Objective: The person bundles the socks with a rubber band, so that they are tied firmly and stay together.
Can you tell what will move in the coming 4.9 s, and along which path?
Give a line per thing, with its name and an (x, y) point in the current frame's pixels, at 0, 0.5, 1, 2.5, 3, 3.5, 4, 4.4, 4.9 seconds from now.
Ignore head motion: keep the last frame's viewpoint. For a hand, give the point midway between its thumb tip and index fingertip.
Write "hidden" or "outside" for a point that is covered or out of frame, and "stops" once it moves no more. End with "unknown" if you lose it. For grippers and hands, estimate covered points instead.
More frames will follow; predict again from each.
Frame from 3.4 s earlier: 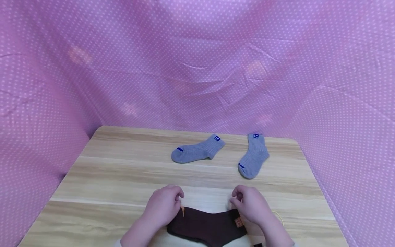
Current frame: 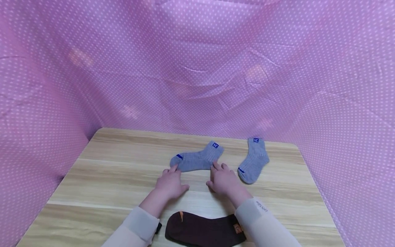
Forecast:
gray sock with blue logo: (197, 161) (198, 163) (199, 167) (202, 171) (202, 171) (201, 173) (202, 177) (202, 179) (203, 180)
left hand: (182, 178) (182, 180) (182, 185) (180, 164) (182, 170) (178, 168) (180, 171) stops
right hand: (206, 174) (206, 178) (207, 182) (219, 158) (216, 162) (217, 160) (215, 161) (217, 162) (218, 164)

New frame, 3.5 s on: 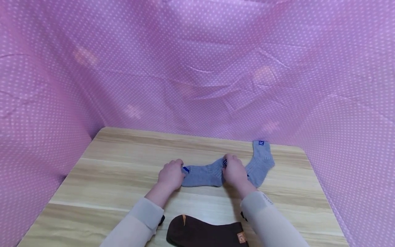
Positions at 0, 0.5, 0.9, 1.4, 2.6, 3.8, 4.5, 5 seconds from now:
gray sock with blue logo: (205, 176) (205, 180) (206, 182) (206, 183) (208, 183) (210, 192) (213, 198) (214, 205)
left hand: (181, 169) (183, 173) (182, 174) (183, 174) (185, 170) (186, 173) (190, 180) (190, 185)
right hand: (221, 162) (218, 163) (221, 165) (222, 167) (225, 167) (227, 174) (229, 179) (232, 187)

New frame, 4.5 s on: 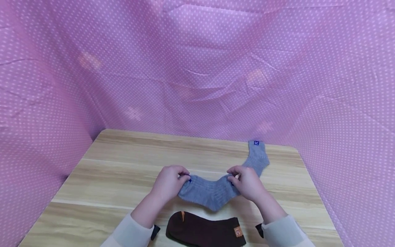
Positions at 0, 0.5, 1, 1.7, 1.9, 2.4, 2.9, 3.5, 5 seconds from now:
gray sock with blue logo: (209, 193) (210, 199) (211, 205) (210, 214) (210, 216) (210, 221) (210, 226) (210, 228) (209, 230)
left hand: (187, 175) (188, 179) (188, 184) (187, 191) (187, 193) (186, 198) (185, 203) (184, 206) (183, 210)
right hand: (225, 175) (227, 182) (229, 189) (229, 195) (230, 197) (230, 203) (230, 208) (230, 211) (230, 217)

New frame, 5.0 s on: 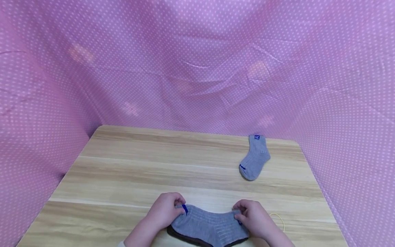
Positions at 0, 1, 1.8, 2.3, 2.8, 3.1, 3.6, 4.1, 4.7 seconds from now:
left hand: (183, 207) (181, 206) (187, 209) (202, 237) (199, 238) (195, 234) (183, 227) (181, 225) (176, 223)
right hand: (231, 213) (232, 214) (231, 210) (229, 222) (232, 227) (225, 226) (202, 242) (208, 242) (237, 233)

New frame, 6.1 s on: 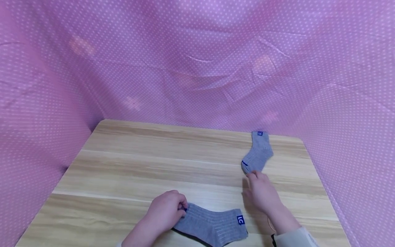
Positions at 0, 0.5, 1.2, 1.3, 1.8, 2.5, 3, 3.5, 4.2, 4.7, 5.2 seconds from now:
gray sock with blue logo: (259, 154) (259, 155) (258, 156) (257, 157) (253, 160) (248, 165) (245, 167) (244, 167) (244, 168) (242, 170) (239, 172)
right hand: (243, 182) (244, 177) (240, 179) (239, 180) (233, 181) (230, 182) (225, 186) (246, 169) (245, 175) (243, 179) (239, 182)

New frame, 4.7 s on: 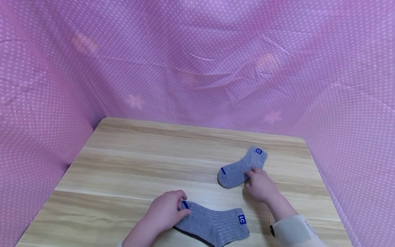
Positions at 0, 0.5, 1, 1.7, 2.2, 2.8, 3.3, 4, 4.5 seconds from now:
gray sock with blue logo: (243, 169) (240, 170) (239, 172) (234, 178) (232, 181) stops
left hand: (186, 206) (187, 206) (188, 202) (193, 199) (204, 184) (216, 181) (217, 180) (215, 183) (214, 187)
right hand: (244, 177) (240, 181) (236, 186) (230, 190) (241, 172) (245, 172) (247, 171) (248, 173) (248, 177)

